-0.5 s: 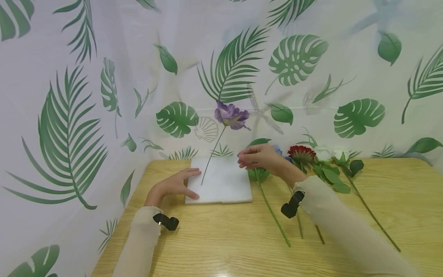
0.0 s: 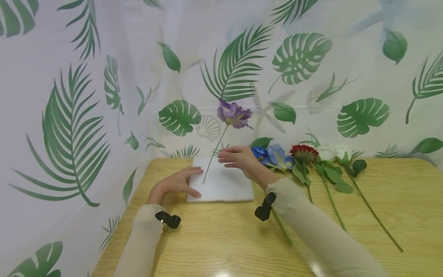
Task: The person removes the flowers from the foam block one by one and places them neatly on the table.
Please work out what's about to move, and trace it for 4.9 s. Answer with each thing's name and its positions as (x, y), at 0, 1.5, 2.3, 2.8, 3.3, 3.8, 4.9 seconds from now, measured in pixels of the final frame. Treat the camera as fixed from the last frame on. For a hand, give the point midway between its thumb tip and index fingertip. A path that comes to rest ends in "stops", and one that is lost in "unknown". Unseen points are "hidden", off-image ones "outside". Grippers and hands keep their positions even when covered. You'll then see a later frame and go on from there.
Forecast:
purple artificial flower: (225, 131) (212, 129) (208, 126) (208, 127) (224, 129) (253, 123) (346, 120)
right hand: (229, 151) (212, 155) (211, 153) (216, 157) (235, 158) (261, 153) (344, 153)

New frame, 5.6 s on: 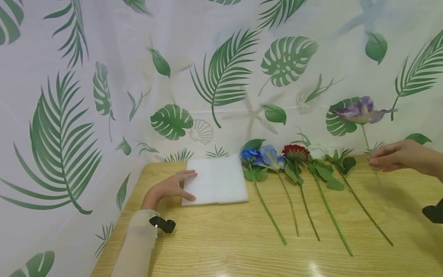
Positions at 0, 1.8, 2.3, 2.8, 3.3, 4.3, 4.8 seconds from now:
purple artificial flower: (363, 129) hidden (362, 161) (362, 166) stops

